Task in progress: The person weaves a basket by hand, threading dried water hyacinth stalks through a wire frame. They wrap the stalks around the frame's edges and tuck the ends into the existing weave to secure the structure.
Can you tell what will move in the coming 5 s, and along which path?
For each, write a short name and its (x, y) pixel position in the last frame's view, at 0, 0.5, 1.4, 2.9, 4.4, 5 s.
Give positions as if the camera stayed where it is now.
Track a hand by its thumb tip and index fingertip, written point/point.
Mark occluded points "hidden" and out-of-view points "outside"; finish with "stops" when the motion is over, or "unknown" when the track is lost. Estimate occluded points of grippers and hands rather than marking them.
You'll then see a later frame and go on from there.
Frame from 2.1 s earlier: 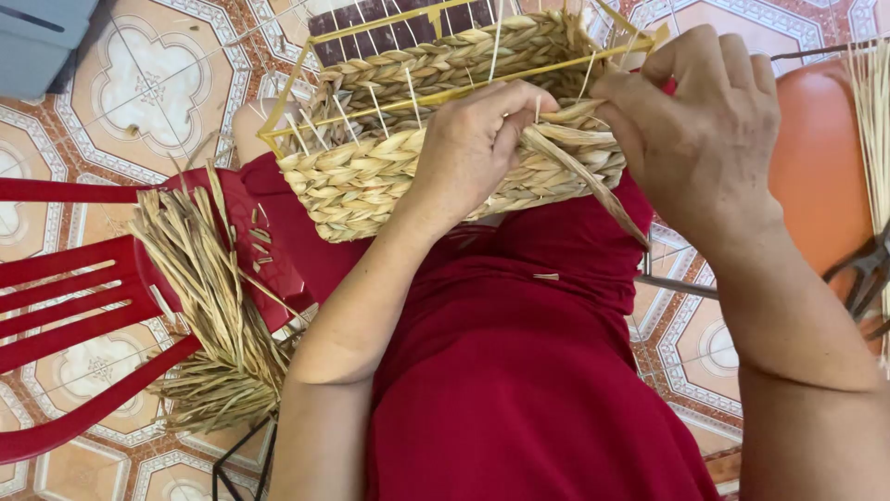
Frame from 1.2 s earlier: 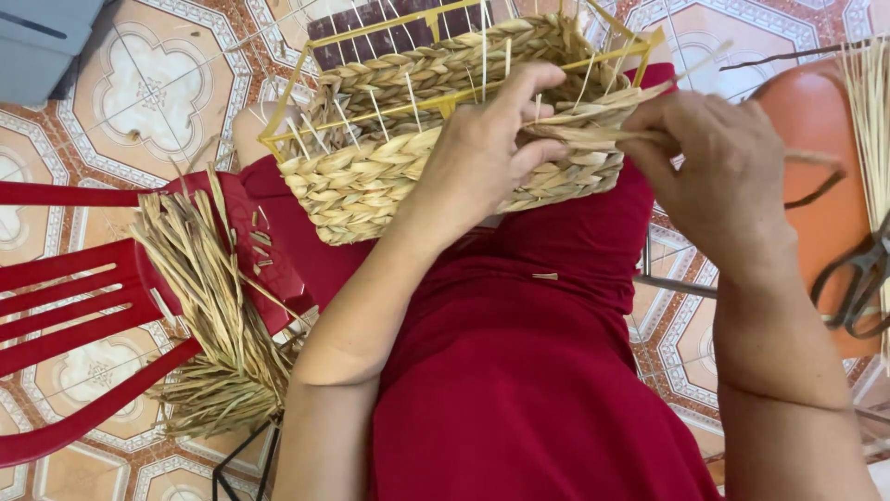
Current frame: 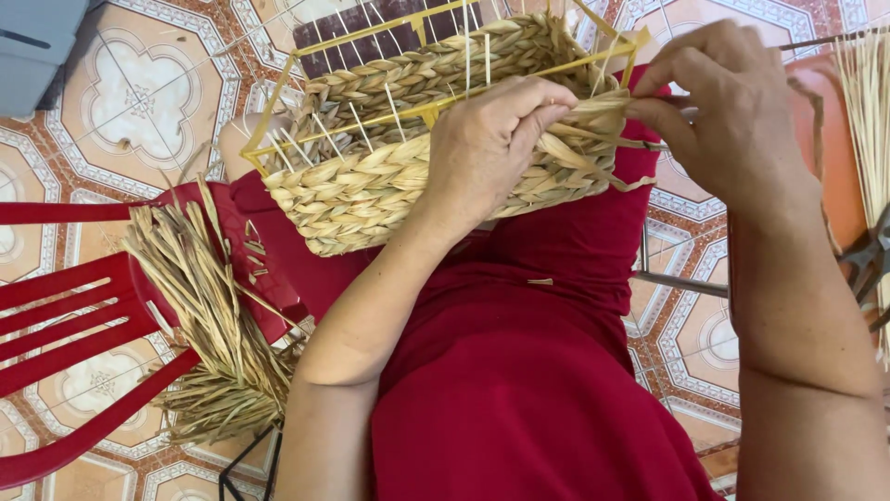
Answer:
long dried water hyacinth stalk: (633, 104) (673, 91) (671, 89) (645, 145) (605, 49) (571, 40)
left hand: (565, 109)/(571, 101) (527, 134)/(506, 112) (574, 116)/(569, 106) (593, 94)/(593, 84) (599, 154)/(591, 137) (599, 146)/(599, 126)
right hand: (634, 109)/(658, 90) (586, 169)/(614, 147) (611, 91)/(611, 70) (637, 160)/(670, 129) (617, 91)/(604, 86) (642, 67)/(646, 67)

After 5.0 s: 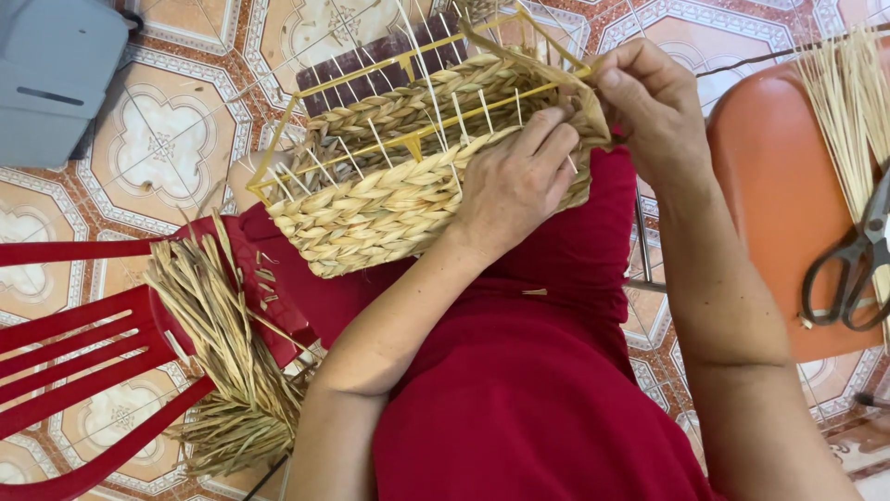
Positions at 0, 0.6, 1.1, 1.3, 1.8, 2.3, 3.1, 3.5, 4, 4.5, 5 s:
woven basket on yellow wire frame: (424, 156) (422, 159) (425, 154) (427, 156) (424, 157) (431, 159) (430, 157) (427, 154) (370, 205) (329, 305) (362, 245)
long dried water hyacinth stalk: (535, 65) (519, 64) (514, 68) (609, 85) (643, 63) (692, 90) (698, 78) (632, 89) (509, 55) (439, 333) (444, 348)
left hand: (571, 158)/(566, 140) (573, 151)/(559, 146) (569, 121)/(557, 109) (567, 109)/(556, 98) (523, 117)/(523, 87) (536, 146)/(543, 130) (567, 104)/(578, 91) (589, 98)/(586, 81) (443, 67)/(437, 74) (226, 379)/(214, 369) (265, 334)/(241, 320)
right hand: (604, 84)/(608, 84) (597, 87)/(604, 74) (638, 54)/(645, 43) (640, 67)/(627, 64) (726, 20)/(710, 35) (788, 68)/(776, 85) (614, 139)/(623, 115) (624, 65)/(619, 52) (558, 145)/(556, 131) (445, 255)/(420, 218) (487, 247)/(487, 227)

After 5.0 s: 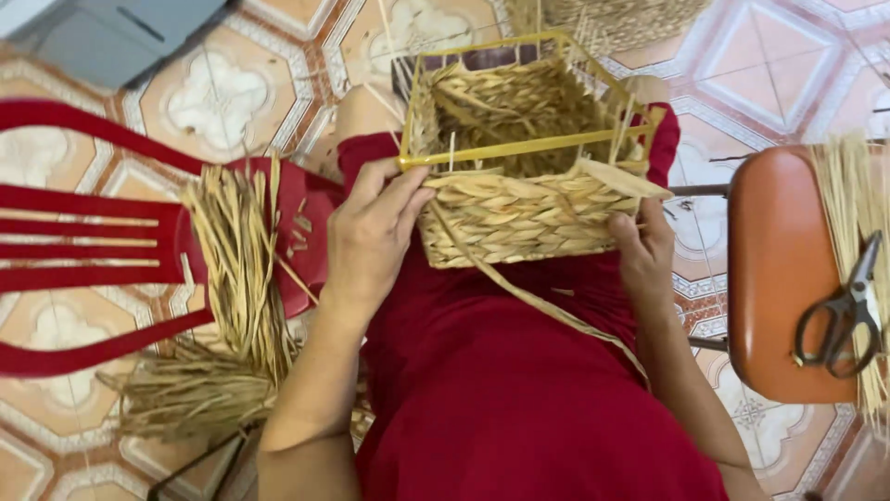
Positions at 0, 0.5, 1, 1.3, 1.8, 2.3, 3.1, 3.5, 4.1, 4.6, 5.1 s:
woven basket on yellow wire frame: (528, 160) (558, 155) (564, 151) (564, 154) (564, 155) (580, 143) (582, 143) (565, 146) (550, 147) (553, 141) (562, 140)
long dried water hyacinth stalk: (528, 296) (559, 296) (548, 295) (547, 292) (549, 285) (544, 268) stops
dried water hyacinth stalk: hidden hidden hidden hidden hidden hidden hidden hidden (289, 150) (233, 132) (315, 141)
left hand: (428, 193)/(420, 166) (467, 186)/(464, 168) (473, 188)/(465, 171) (489, 176)/(479, 161) (502, 176)/(509, 165) (302, 157)/(307, 144) (233, 200)/(235, 199) (270, 207)/(260, 211) (300, 178)/(294, 183) (244, 130)/(243, 130) (302, 194)/(299, 183)
right hand: (613, 218)/(609, 204) (673, 275)/(681, 231) (529, 183)/(523, 137) (514, 202)/(514, 199) (539, 188)/(553, 190) (717, 199)/(704, 197) (713, 209)/(695, 204) (663, 230)/(655, 222) (630, 234)/(619, 226) (629, 219)/(620, 211) (434, 180)/(410, 114)

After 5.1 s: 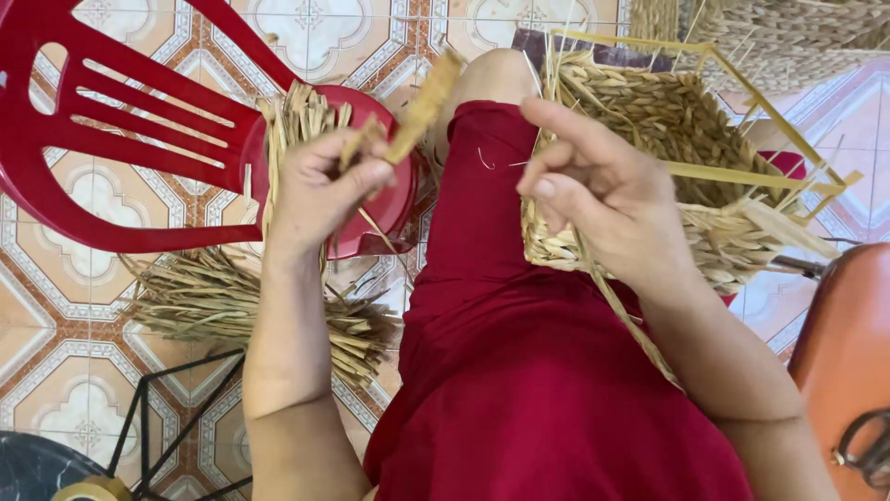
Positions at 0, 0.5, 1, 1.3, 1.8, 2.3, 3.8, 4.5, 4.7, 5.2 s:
woven basket on yellow wire frame: (661, 167) (661, 167) (674, 172) (673, 175) (664, 171) (666, 170) (662, 180) (661, 186) (675, 174) (659, 184)
long dried water hyacinth stalk: (612, 299) (612, 299) (612, 299) (613, 316) (599, 314) (578, 258) (739, 148) (645, 144) (677, 155) hidden
dried water hyacinth stalk: (414, 118) (506, 151) (601, 185) (659, 206) (628, 194) (672, 211) (680, 240) (681, 245) (687, 239) (689, 257)
left hand: (389, 168)/(388, 157) (327, 164)/(297, 126) (588, 195)/(589, 164) (604, 188)/(611, 172) (575, 209)/(577, 200) (596, 171)/(593, 149) (605, 197)/(595, 183) (576, 181)/(599, 140) (550, 162)/(556, 126) (642, 210)/(660, 185)

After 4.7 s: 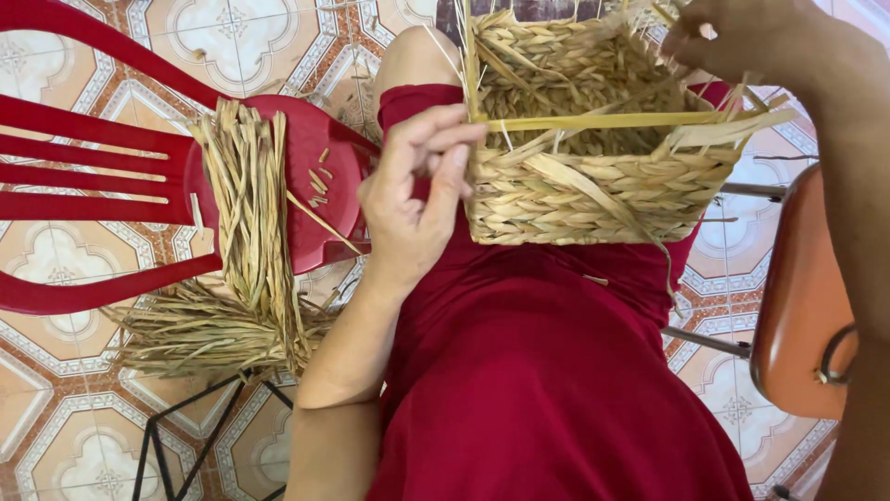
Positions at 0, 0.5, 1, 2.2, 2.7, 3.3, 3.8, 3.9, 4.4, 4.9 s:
long dried water hyacinth stalk: (612, 104) hidden hidden (421, 112) (395, 137) hidden hidden hidden hidden hidden
dried water hyacinth stalk: (605, 199) (611, 217) (609, 218) (560, 161) (548, 159) (398, 216) (390, 219) (391, 218) (429, 269) (435, 291)
left hand: (457, 149)/(450, 112) (558, 178)/(564, 151) (542, 155)/(535, 149) (344, 124)/(356, 97) (196, 101)/(290, 89) (513, 164)/(516, 139) (508, 163)/(510, 140) (510, 165)/(511, 141) (524, 185)/(538, 161) (542, 76)/(555, 73)
right hand: (672, 65)/(669, 40) (608, 138)/(597, 134) (686, 26)/(670, 42) (564, 162)/(570, 150) (546, 176)/(563, 151) (569, 144)/(578, 92) (569, 157)/(579, 119) (572, 152)/(578, 118) (561, 135)/(558, 118) (557, 127)/(563, 84)

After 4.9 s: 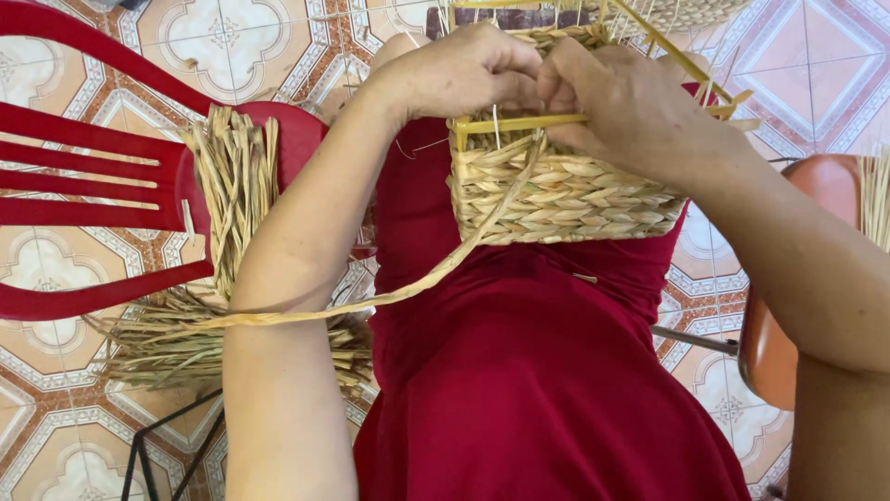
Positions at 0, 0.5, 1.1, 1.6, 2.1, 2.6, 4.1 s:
dried water hyacinth stalk: (410, 289) (410, 289) (410, 289) (410, 289) (410, 289) (410, 289) (488, 354)
left hand: (534, 85)/(547, 82) (557, 128)/(562, 122) (452, 56)/(477, 48) (324, 85)/(306, 86) (484, 148)/(473, 135) (499, 154)/(498, 137) (469, 234)/(477, 208)
right hand: (549, 134)/(555, 92) (556, 136)/(581, 103) (596, 125)/(584, 111) (525, 105)/(511, 101) (513, 113)/(507, 131) (497, 102)/(515, 141) (554, 133)/(542, 128)

